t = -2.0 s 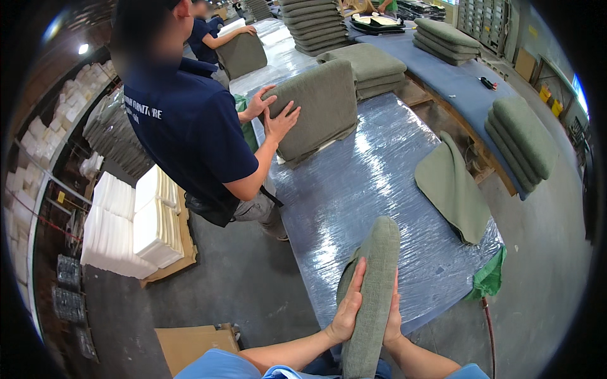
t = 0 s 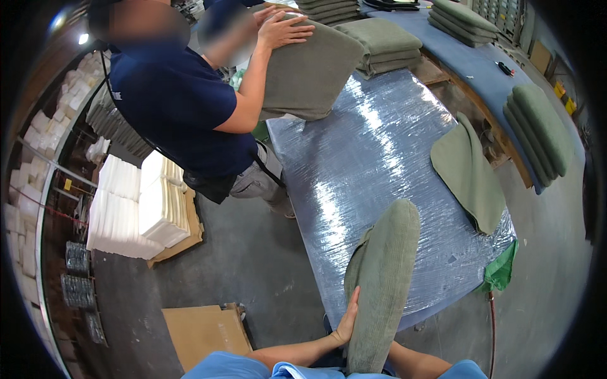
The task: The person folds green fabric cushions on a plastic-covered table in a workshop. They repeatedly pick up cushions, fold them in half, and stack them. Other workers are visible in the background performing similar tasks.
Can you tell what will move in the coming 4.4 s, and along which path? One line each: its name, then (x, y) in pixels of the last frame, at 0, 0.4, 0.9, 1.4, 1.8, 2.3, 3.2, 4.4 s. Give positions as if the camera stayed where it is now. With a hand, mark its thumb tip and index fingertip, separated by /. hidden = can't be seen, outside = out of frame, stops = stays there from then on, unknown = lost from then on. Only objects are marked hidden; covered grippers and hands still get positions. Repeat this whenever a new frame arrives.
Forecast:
green fabric seat cushion: (382, 284) (376, 276) (366, 296) (370, 275) (356, 276) (357, 295) (361, 291) (343, 284)
left hand: (358, 305)/(359, 284) (356, 304)/(357, 286) (355, 339)/(346, 294) (369, 249)/(376, 217) (346, 247)/(359, 219) (335, 316)/(343, 276) (347, 355)/(329, 321) (312, 348)/(283, 318)
right hand: (363, 307)/(361, 297) (373, 303)/(370, 294) (383, 324)/(385, 288) (400, 237)/(393, 213) (391, 245)/(387, 218) (380, 297)/(381, 269) (368, 320)/(372, 292) (335, 166)/(339, 181)

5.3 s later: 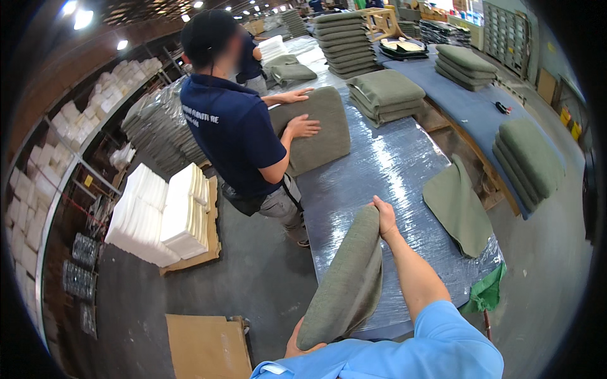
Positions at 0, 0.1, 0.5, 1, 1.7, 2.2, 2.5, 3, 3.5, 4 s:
green fabric seat cushion: (347, 280) (346, 279) (343, 263) (363, 254) (401, 246) (403, 253) (406, 262) (416, 274) (417, 275) (406, 304)
left hand: (324, 342)/(303, 315) (326, 341)/(306, 313) (334, 295)/(321, 265) (363, 281)/(341, 237) (354, 287)/(346, 258) (391, 295)/(377, 274) (390, 311)/(389, 269) (394, 323)/(404, 281) (377, 345)/(401, 290) (348, 324)/(368, 311)
right hand: (374, 194)/(364, 206) (378, 193)/(368, 204) (381, 187)/(376, 183) (382, 195)/(374, 205) (477, 179)/(458, 187) (438, 202)/(443, 190) (434, 243)/(436, 229) (434, 277)/(443, 257) (407, 300)/(438, 278) (365, 374)/(413, 346)

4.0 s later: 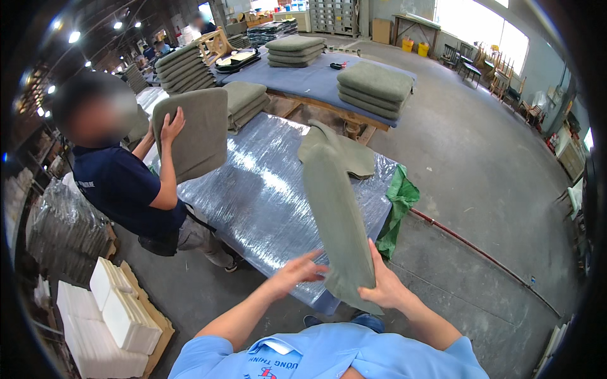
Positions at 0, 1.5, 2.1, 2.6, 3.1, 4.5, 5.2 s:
green fabric seat cushion: (337, 216) (394, 232) (445, 117) (462, 90) (431, 57) (382, 67) (390, 71)
left hand: (311, 265)/(317, 251) (347, 273)/(348, 267) (429, 138)/(410, 140) (456, 96)/(441, 97) (418, 61)/(409, 62) (384, 80)/(375, 76) (410, 81)/(402, 81)
right hand: (363, 289)/(372, 239) (396, 217)/(388, 226) (450, 134)/(436, 141) (479, 118)/(468, 121) (453, 78)/(445, 80) (399, 81)/(396, 83) (431, 79)/(429, 79)

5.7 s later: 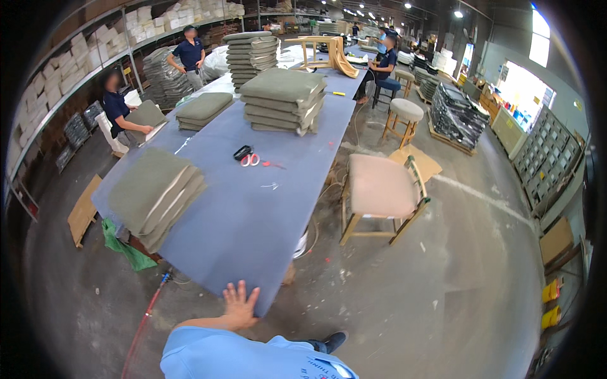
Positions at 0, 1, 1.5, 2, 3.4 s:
left hand: (261, 314)/(260, 282) (476, 257)/(469, 255) (509, 208)/(506, 207) (487, 201)/(483, 203) (500, 150)/(498, 150)
right hand: outside (507, 278)/(505, 278) (491, 272)/(489, 273) (522, 224)/(522, 224) (509, 179)/(509, 180)

